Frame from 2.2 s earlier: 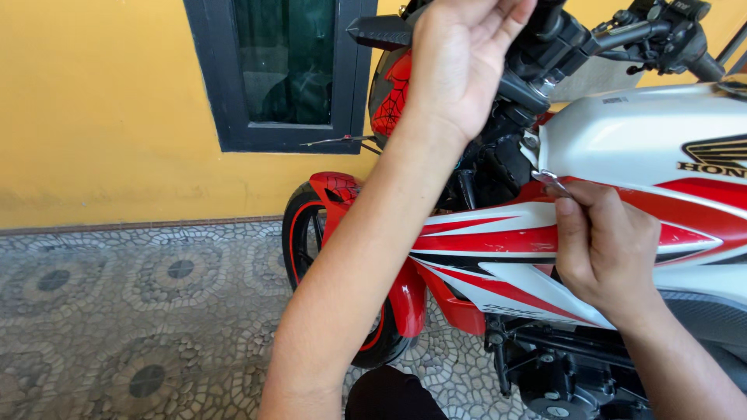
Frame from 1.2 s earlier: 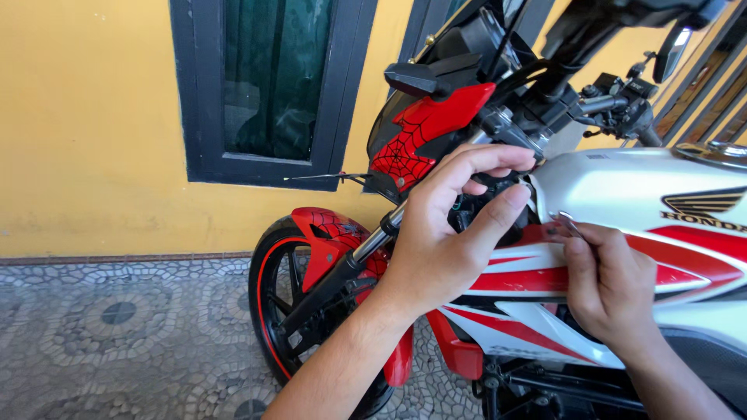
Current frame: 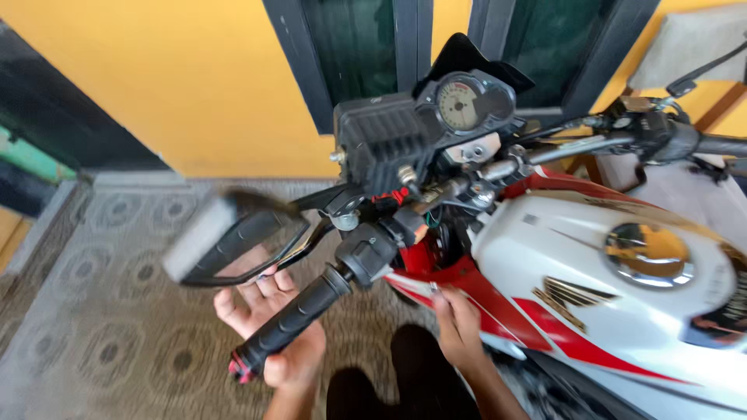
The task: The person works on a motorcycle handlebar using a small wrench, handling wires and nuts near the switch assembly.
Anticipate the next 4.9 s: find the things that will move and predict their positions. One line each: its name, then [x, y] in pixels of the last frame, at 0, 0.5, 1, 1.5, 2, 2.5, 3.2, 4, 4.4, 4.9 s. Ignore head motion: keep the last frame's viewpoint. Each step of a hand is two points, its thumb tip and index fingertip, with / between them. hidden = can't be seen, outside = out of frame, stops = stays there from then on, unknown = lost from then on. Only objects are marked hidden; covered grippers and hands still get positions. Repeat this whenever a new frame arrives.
small silver wrench: [438, 292] [381, 311] [380, 328] [379, 347] [378, 369] [403, 328] [402, 299] [392, 290] [388, 283] [394, 279]
left hand: [270, 363]/[219, 289] [369, 405]/[348, 367] [382, 399]/[332, 357] [398, 405]/[361, 359] [382, 401]/[377, 391] [377, 371]/[322, 320] [383, 364]/[323, 309] [380, 355]/[334, 304] [382, 354]/[340, 310] [391, 356]/[343, 312]
right hand: [434, 296]/[431, 289] [379, 323]/[372, 335] [369, 341]/[362, 349] [386, 334]/[383, 340] [393, 338]/[389, 353] [409, 337]/[394, 368] [400, 305]/[398, 324] [401, 300]/[392, 318] [384, 290]/[370, 302] [402, 288]/[392, 294]

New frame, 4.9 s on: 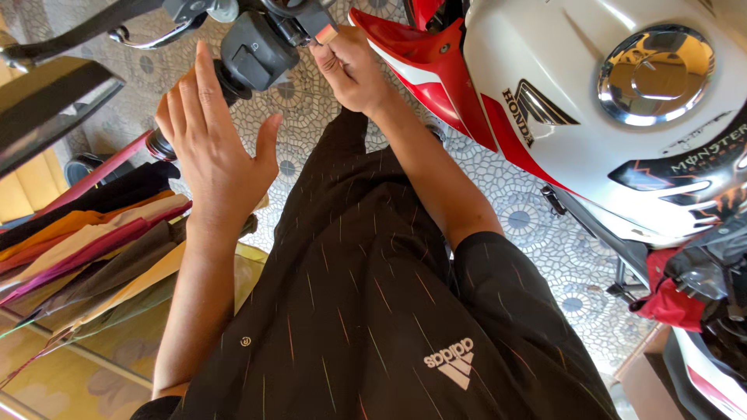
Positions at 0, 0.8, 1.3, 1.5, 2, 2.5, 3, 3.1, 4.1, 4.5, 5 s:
small silver wrench: [315, 42] [316, 45] [310, 41] [308, 45] [329, 67] [318, 71] [319, 78] [318, 73] [314, 72] [309, 73] [321, 64]
left hand: [277, 114]/[195, 58] [278, 119]/[186, 67] [279, 124]/[184, 61] [278, 116]/[177, 50] [281, 120]/[240, 91] [297, 134]/[264, 106] [295, 143]/[267, 105] [296, 147]/[268, 106] [296, 147]/[265, 103] [287, 147]/[257, 100] [288, 146]/[254, 95]
right hand: [317, 52]/[322, 62] [305, 54]/[330, 65] [315, 57]/[330, 70] [322, 55]/[321, 86] [336, 82]/[321, 93] [322, 89]/[310, 100] [326, 91]/[312, 104] [326, 87]/[315, 93] [320, 87]/[308, 91] [315, 91]/[303, 99] [329, 65]/[314, 61]

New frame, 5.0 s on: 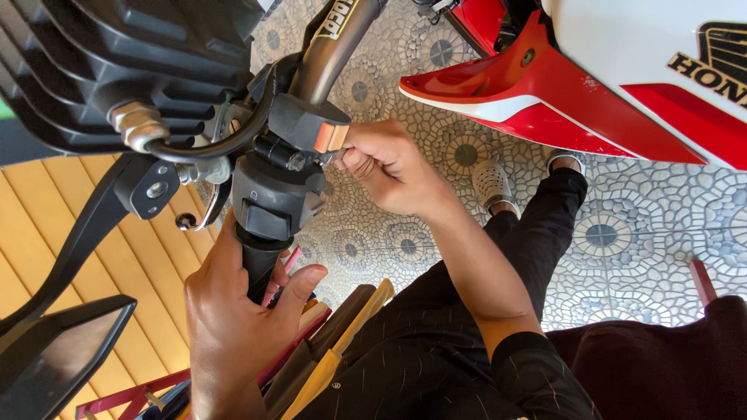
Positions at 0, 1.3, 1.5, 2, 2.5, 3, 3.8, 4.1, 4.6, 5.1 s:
left hand: [323, 265]/[269, 223] [314, 276]/[246, 212] [305, 286]/[226, 218] [271, 278]/[180, 240] [370, 161]/[354, 163] [360, 158]/[379, 165] [306, 180]/[331, 178] [283, 192]/[313, 180] [306, 183]/[325, 167] [353, 154]/[383, 180]
right hand: [340, 154]/[325, 155] [346, 124]/[349, 139] [357, 134]/[348, 136] [398, 144]/[401, 143] [396, 156]/[394, 160] [398, 154]/[402, 157] [380, 157]/[387, 159] [369, 169]/[369, 171] [360, 170]/[391, 181] [378, 161]/[394, 171]

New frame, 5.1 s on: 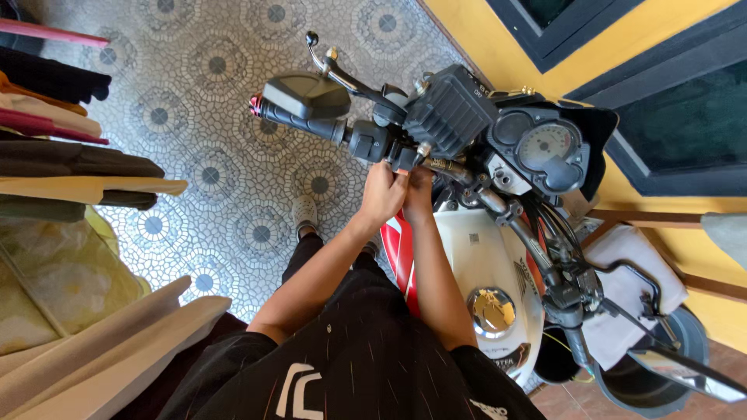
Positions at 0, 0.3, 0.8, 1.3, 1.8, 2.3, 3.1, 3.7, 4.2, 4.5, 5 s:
small silver wrench: hidden [393, 168] [411, 167] [411, 167] [412, 166] [412, 169] [411, 167] [411, 162] [414, 163] hidden hidden
left hand: [406, 168]/[397, 177] [408, 171]/[401, 176] [407, 166]/[416, 170] [405, 164]/[415, 171] [405, 161]/[415, 166] [406, 162]/[416, 165] [407, 160]/[407, 171] [403, 161]/[413, 162] [407, 162]/[416, 167] [414, 163]/[413, 166] [423, 166]/[420, 161]
right hand: [395, 168]/[392, 174] [404, 176]/[400, 173] [416, 164]/[416, 164] [420, 163]/[418, 166] [418, 162]/[416, 167] [412, 162]/[411, 165] [413, 162]/[410, 160] [416, 166]/[409, 166] [412, 169]/[406, 164] [403, 166]/[401, 156] [406, 166]/[397, 159]

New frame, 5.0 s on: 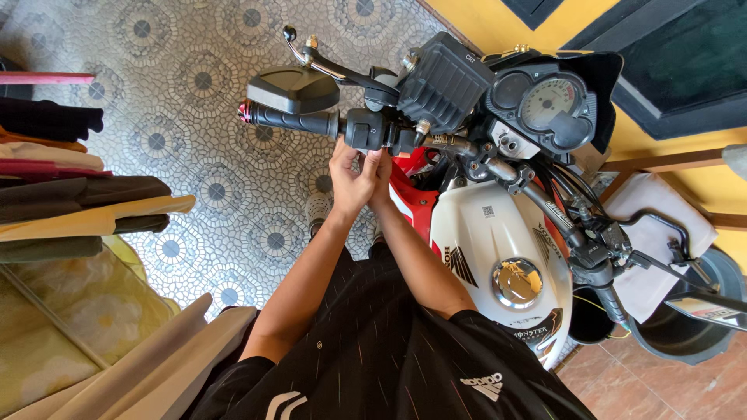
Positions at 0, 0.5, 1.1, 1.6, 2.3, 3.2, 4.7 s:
left hand: [378, 149]/[375, 144] [379, 153]/[372, 149] [381, 157]/[375, 150] [381, 159]/[383, 153] [396, 178]/[400, 174] [395, 159]/[394, 171] [385, 156]/[396, 152]
right hand: [370, 153]/[361, 147] [377, 153]/[363, 145] [367, 156]/[359, 153] [369, 158]/[362, 156] [382, 180]/[384, 175] [386, 168]/[381, 162] [399, 165]/[390, 165]

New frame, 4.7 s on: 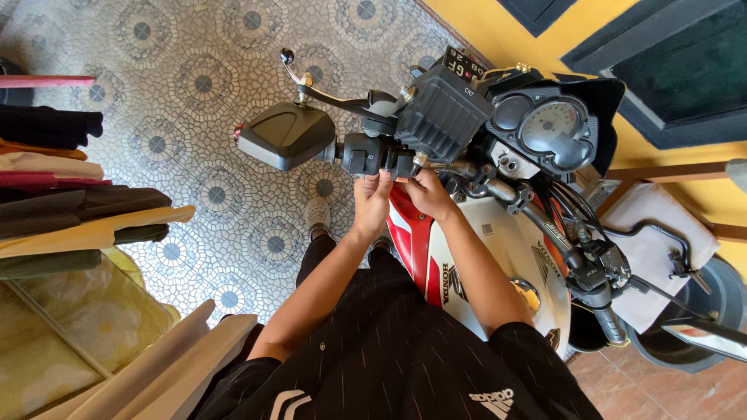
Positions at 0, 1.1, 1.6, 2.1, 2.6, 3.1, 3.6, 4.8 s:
left hand: [387, 171]/[399, 167] [386, 167]/[400, 168] [388, 163]/[397, 165] [387, 162]/[394, 161] [393, 161]/[395, 165] [399, 170]/[401, 170] stops
right hand: [402, 177]/[393, 178] [398, 171]/[396, 177] [395, 160]/[393, 165] [388, 165]/[383, 160] [392, 168]/[391, 173] [402, 167]/[395, 163] [406, 167]/[402, 166] [404, 168]/[400, 169]

